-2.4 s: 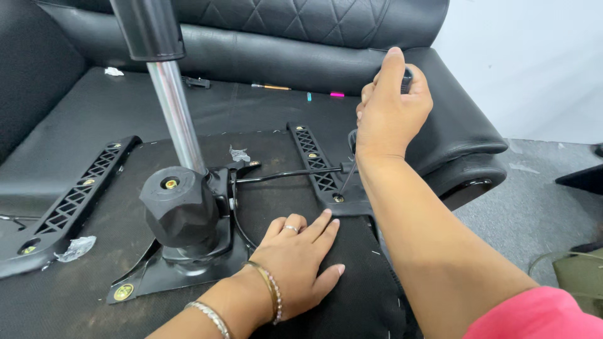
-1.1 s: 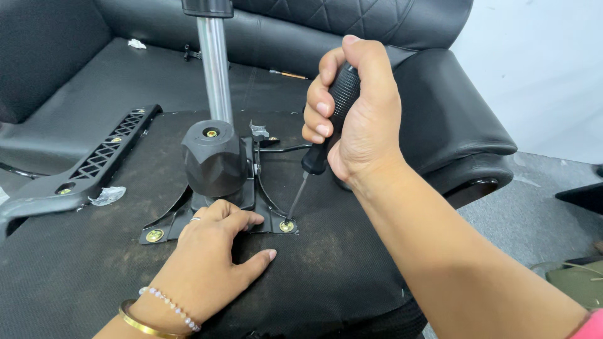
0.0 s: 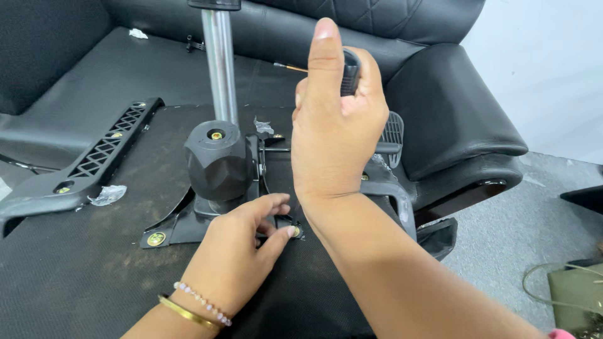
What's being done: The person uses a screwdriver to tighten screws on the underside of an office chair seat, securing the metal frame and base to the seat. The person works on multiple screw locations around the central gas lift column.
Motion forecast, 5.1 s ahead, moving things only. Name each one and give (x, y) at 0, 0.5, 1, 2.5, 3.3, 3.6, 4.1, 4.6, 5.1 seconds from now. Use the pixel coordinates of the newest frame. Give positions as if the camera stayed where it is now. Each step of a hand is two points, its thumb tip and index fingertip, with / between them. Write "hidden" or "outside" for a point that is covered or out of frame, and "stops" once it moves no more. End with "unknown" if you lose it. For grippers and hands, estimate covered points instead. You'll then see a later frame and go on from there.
black-handled screwdriver: (325, 141) (306, 143) (311, 143) (314, 149) (354, 139) (339, 149) (323, 152) (288, 131) (146, 151)
left hand: (292, 232)/(289, 194) (302, 202)/(300, 194) (301, 202)/(298, 192) (303, 210)/(300, 194) (242, 191)/(196, 152) (193, 227)/(147, 184) (153, 249)/(136, 236) (149, 245)/(147, 232) (149, 246)/(147, 232)
right hand: (325, 32)/(310, 65) (309, 25)/(295, 75) (302, 37)/(304, 85) (305, 44)/(305, 80) (387, 12)/(379, 54) (357, 40)/(353, 78) (334, 36)/(329, 82) outside/(293, 29) (76, 26)/(110, 48)

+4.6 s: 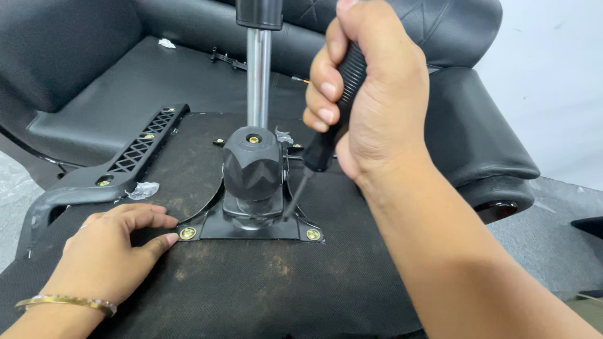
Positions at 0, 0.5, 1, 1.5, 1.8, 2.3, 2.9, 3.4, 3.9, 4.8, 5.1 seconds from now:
black-handled screwdriver: (326, 139) (195, 150) (191, 151) (181, 141) (183, 146) (176, 150) (175, 147) (187, 148) (183, 151) (292, 114) (368, 145)
left hand: (173, 239)/(171, 227) (174, 240)/(172, 227) (174, 241)/(171, 228) (176, 233)/(174, 218) (189, 224)/(182, 213) (191, 221)/(180, 211) (191, 219)/(184, 210) (190, 220)/(186, 211) (190, 222)/(185, 214) (179, 211)/(180, 209) (181, 214)/(179, 208)
right hand: (351, 2)/(339, 51) (152, 40)/(174, 59) (154, 37)/(173, 58) (128, 41)/(152, 60) (128, 47)/(150, 60) (118, 51)/(148, 71) (127, 52)/(146, 78) (134, 46)/(126, 74) (135, 40)/(138, 72) outside/(291, 25) (376, 28)/(371, 76)

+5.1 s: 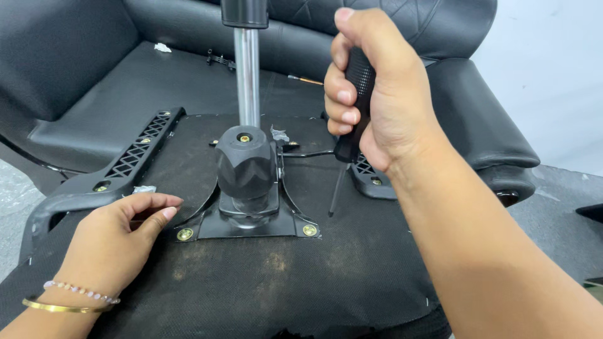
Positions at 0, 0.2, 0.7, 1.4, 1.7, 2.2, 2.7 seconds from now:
black-handled screwdriver: (351, 132) (346, 147) (335, 151) (373, 138) (315, 211) (276, 227) (265, 226)
left hand: (175, 211)/(174, 206) (174, 212)/(172, 206) (174, 213)/(174, 208) (176, 211)/(173, 209) (205, 236)/(207, 219) (203, 243)/(204, 228) (194, 228)/(193, 218)
right hand: (349, 12)/(349, 62) (354, 41)/(350, 82) (341, 48)/(336, 90) (459, 52)/(420, 95) (394, 141)/(366, 168) (326, 194)/(321, 201) (306, 238)/(310, 209)

